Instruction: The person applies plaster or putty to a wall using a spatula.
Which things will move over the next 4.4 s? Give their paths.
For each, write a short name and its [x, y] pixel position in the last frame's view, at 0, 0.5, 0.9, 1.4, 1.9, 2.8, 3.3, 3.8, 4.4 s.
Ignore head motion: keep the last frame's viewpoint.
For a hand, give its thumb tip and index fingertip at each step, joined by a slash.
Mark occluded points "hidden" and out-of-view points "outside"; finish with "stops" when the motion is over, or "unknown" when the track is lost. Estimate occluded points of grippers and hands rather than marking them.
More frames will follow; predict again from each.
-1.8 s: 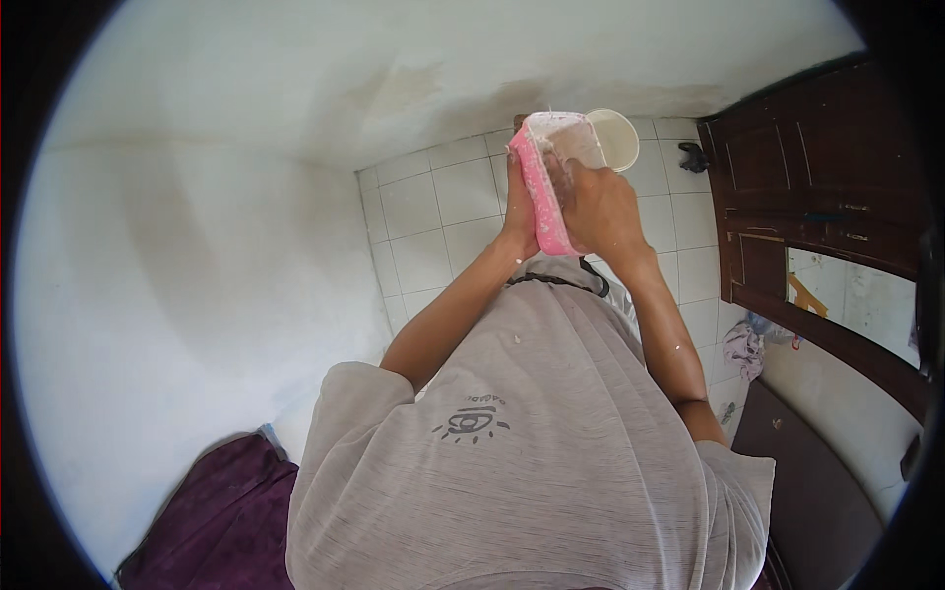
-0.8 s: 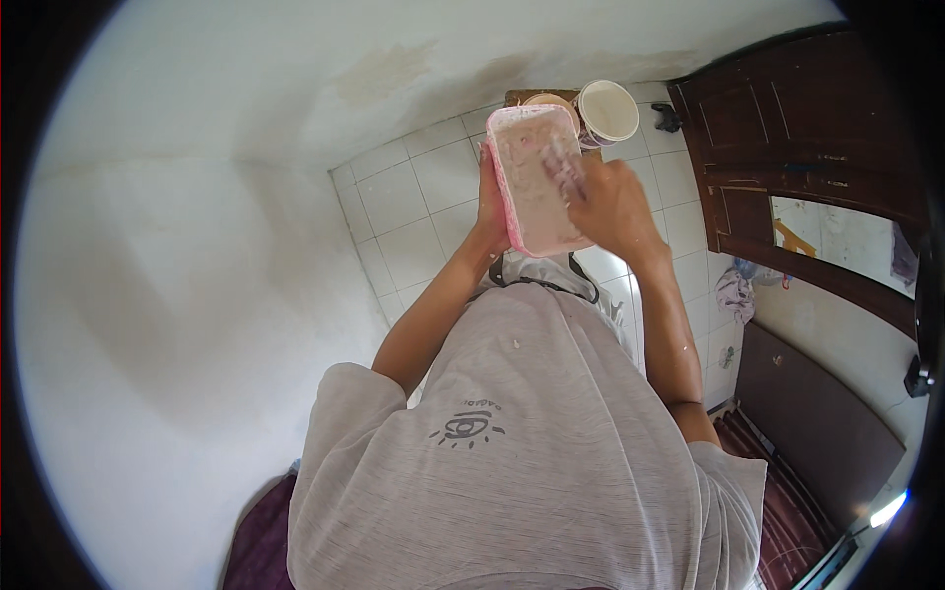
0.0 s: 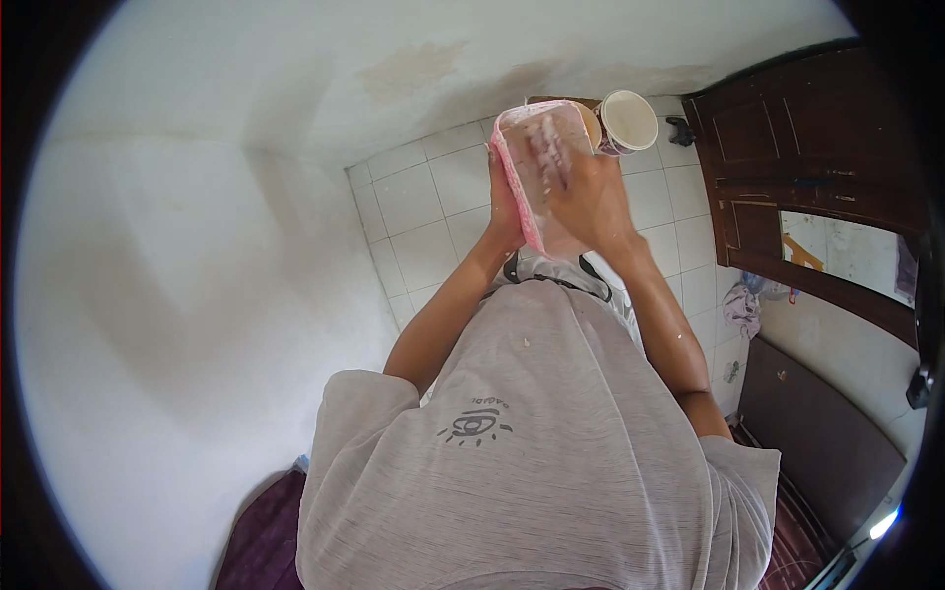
pink plastic putty tub: [546, 177] [539, 180] [543, 190] [542, 184] [540, 195] [534, 183] [526, 169] [535, 180] [526, 183]
red putty scraper: [549, 152] [560, 169] [559, 164] [537, 183] [543, 161] [535, 158] [519, 176] [538, 154] [554, 170]
left hand: [483, 145]/[541, 130] [484, 152]/[543, 134] [484, 158]/[541, 137] [491, 162]/[549, 147] [483, 167]/[537, 147] [478, 154]/[535, 137] [473, 144]/[534, 127] [476, 151]/[534, 130] [471, 156]/[525, 134]
right hand: [558, 176]/[561, 168] [564, 186]/[569, 173] [559, 189]/[563, 179] [549, 197]/[558, 193] [549, 190]/[557, 183] [542, 185]/[554, 179] [542, 185]/[546, 173] [541, 181]/[551, 177] [562, 197]/[568, 185]

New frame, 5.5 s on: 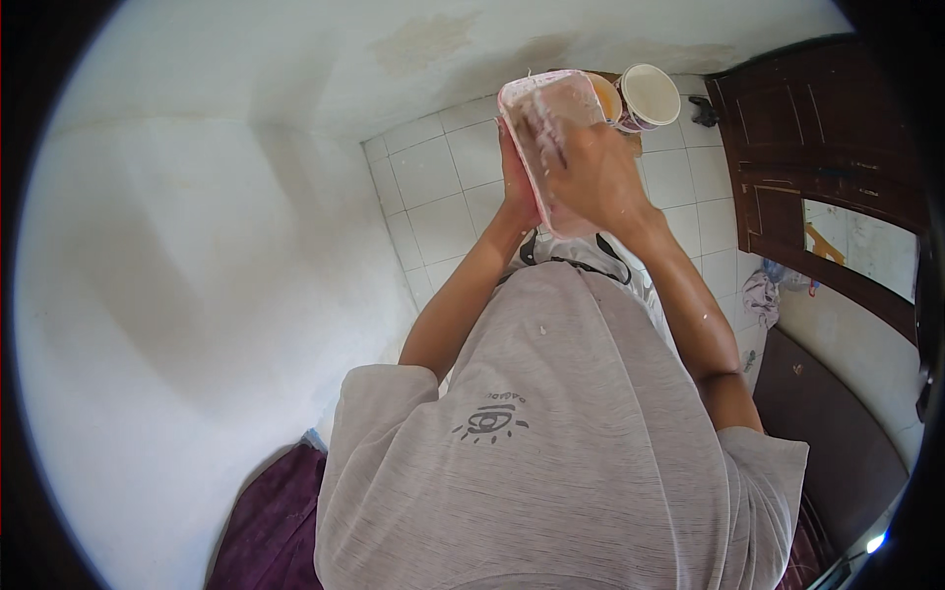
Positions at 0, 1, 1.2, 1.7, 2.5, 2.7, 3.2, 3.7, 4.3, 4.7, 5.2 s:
pink plastic putty tub: [554, 149] [537, 139] [526, 146] [534, 146] [535, 149] [537, 140] [538, 145] [542, 145] [534, 145] [543, 136] [556, 142]
red putty scraper: [545, 134] [519, 134] [543, 125] [527, 134] [557, 121] [530, 120] [561, 115] [566, 118] [545, 115] [534, 115] [559, 107]
left hand: [491, 121]/[553, 102] [495, 124]/[513, 92] [496, 127]/[515, 97] [488, 122]/[520, 98] [485, 123]/[523, 95] [491, 122]/[522, 91] [476, 114]/[530, 90] [479, 112]/[541, 92] [479, 116]/[531, 89] [480, 109]/[535, 87] [488, 115]/[548, 94]
right hand: [563, 160]/[575, 154] [548, 157]/[561, 153] [553, 153]/[562, 150] [548, 155]/[559, 152] [561, 143]/[575, 143] [545, 142]/[559, 141] [571, 140]/[581, 138] [573, 147]/[583, 143] [557, 145]/[567, 141] [549, 144]/[563, 140] [569, 136]/[584, 134]

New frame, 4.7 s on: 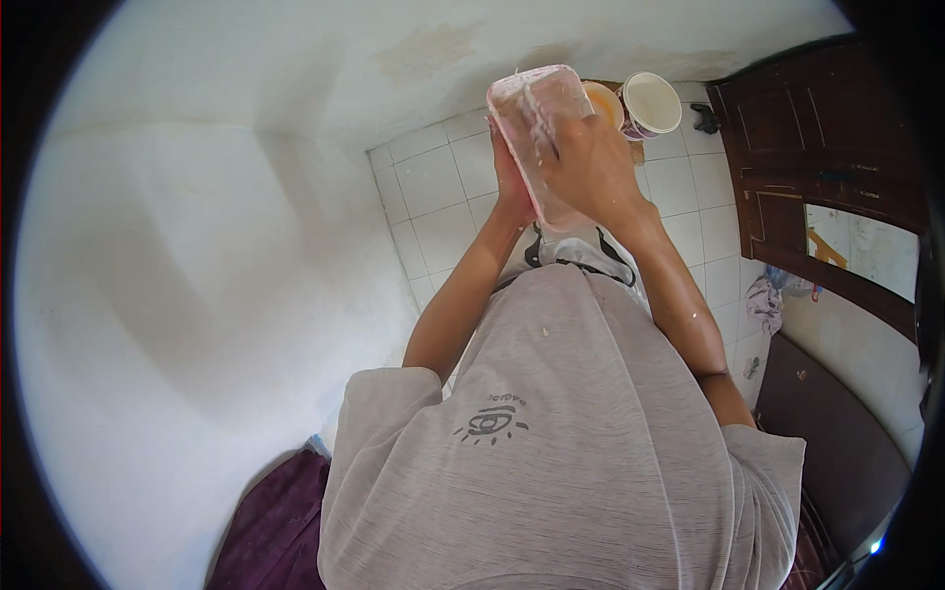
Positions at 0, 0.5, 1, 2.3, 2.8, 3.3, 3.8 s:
pink plastic putty tub: [546, 145] [559, 150] [540, 147] [557, 154] [552, 148] [562, 118] [578, 95]
red putty scraper: [537, 124] [562, 116] [559, 140] [576, 151] [571, 141] [580, 112] [608, 77]
blue-handled paintbrush: hidden hidden hidden [595, 127] [598, 120] [626, 91] [617, 91]
left hand: [484, 118]/[538, 95] [492, 124]/[551, 103] [481, 123]/[544, 99] [512, 147]/[537, 136] [509, 149]/[529, 134] [516, 114]/[544, 97] [529, 83]/[558, 68]
right hand: [552, 152]/[566, 148] [572, 143]/[586, 142] [574, 156]/[587, 151] [601, 136]/[606, 127] [610, 132]/[612, 127] [667, 113]/[663, 101] [669, 131]/[651, 109]

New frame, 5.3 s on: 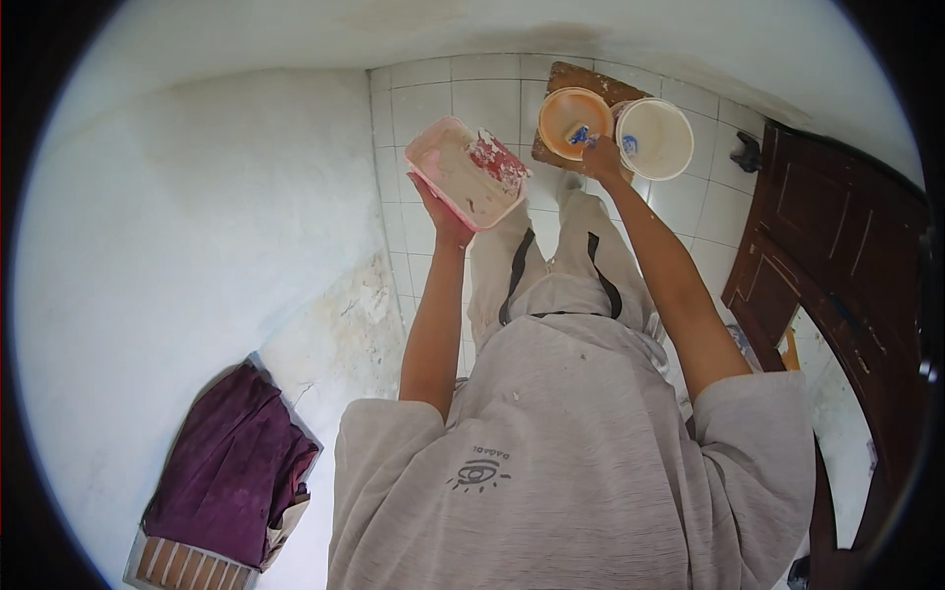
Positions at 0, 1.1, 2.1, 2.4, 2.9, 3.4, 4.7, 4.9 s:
pink plastic putty tub: [467, 174] [520, 123] [439, 192] [412, 208] [402, 209] [386, 207] [375, 213] [401, 213]
red putty scraper: [498, 159] [559, 121] [389, 199] [409, 200] [384, 219] [374, 204] [375, 221] [372, 227]
left hand: [410, 177]/[444, 147] [445, 94]/[527, 68] [363, 158]/[438, 131] [340, 178]/[416, 143] [334, 186]/[410, 153] [327, 185]/[386, 156] [317, 192]/[380, 158] [329, 193]/[398, 154]
right hand: [586, 144]/[593, 142] [567, 150]/[569, 116] [406, 224]/[403, 196] [411, 222]/[411, 202] [410, 245]/[399, 216] [382, 232]/[382, 210] [381, 243]/[391, 228] [384, 248]/[390, 232]

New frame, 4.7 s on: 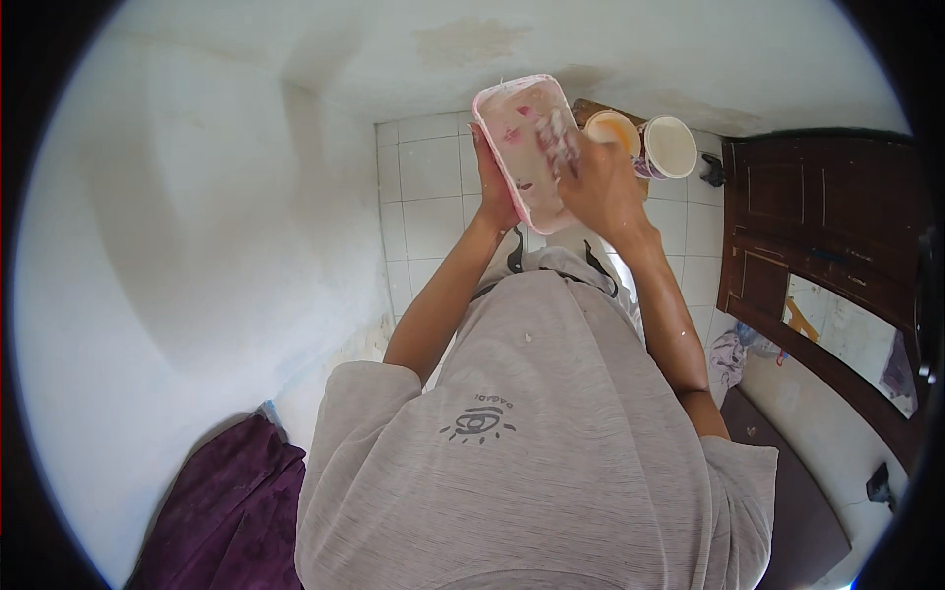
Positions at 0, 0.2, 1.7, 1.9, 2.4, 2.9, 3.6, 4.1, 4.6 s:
pink plastic putty tub: [530, 153] [558, 153] [487, 315] [436, 340] [366, 379] [365, 386] stops
red putty scraper: [557, 142] [558, 144] [508, 316] [434, 341] [361, 386] [358, 417] [353, 415] [355, 403] [357, 420]
left hand: [472, 124]/[539, 106] [493, 123]/[555, 105] [429, 332]/[468, 282] [384, 354]/[417, 308] [325, 381]/[352, 352] [321, 389]/[357, 359] stops
right hand: [562, 162]/[569, 151] [570, 163]/[574, 150] [521, 324]/[520, 309] [452, 351]/[452, 338] [373, 395]/[369, 384] [363, 421]/[359, 410] [365, 423]/[365, 410] [362, 415]/[365, 404] [366, 425]/[366, 413]

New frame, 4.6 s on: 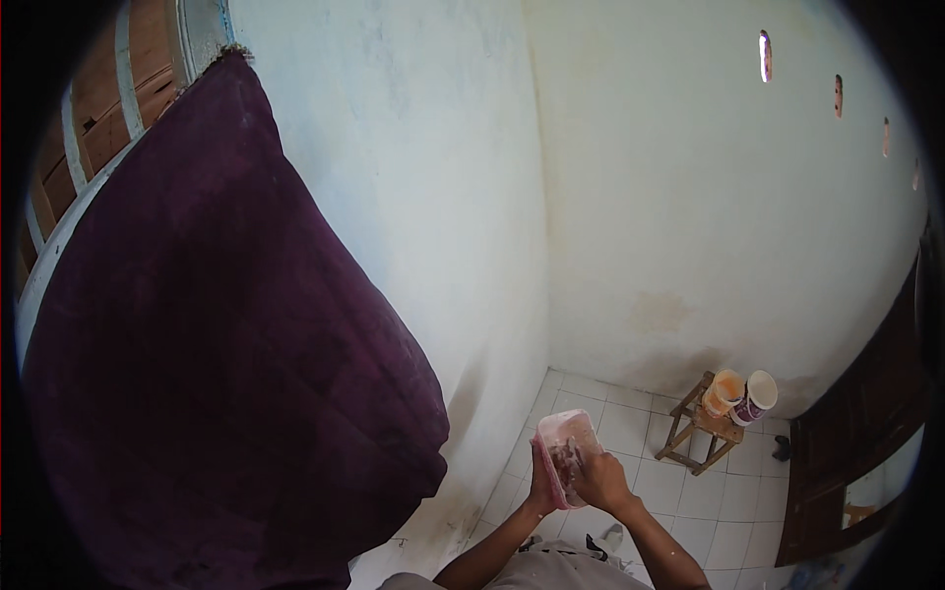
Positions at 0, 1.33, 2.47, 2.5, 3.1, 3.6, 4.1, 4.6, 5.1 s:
pink plastic putty tub: [569, 457] [567, 461] [578, 469] [580, 468] [604, 463] [651, 463] [682, 466] [721, 475] [721, 483]
red putty scraper: [567, 460] [575, 458] [588, 447] [583, 453] [624, 453] [649, 464] [705, 456] [743, 472] [738, 478]
left hand: [535, 442]/[573, 434] [528, 444]/[569, 436] [542, 446]/[580, 437] [544, 445]/[582, 438] [575, 442]/[613, 442] [621, 440]/[655, 440] [656, 445]/[685, 440] [700, 461]/[718, 452] [700, 470]/[716, 458]
right hand: [576, 464]/[582, 454] [578, 471]/[586, 463] [587, 460]/[594, 455] [585, 459]/[591, 454] [622, 472]/[629, 463] [655, 475]/[661, 463] [709, 473]/[711, 467] [743, 481]/[746, 476] [745, 486]/[747, 481]

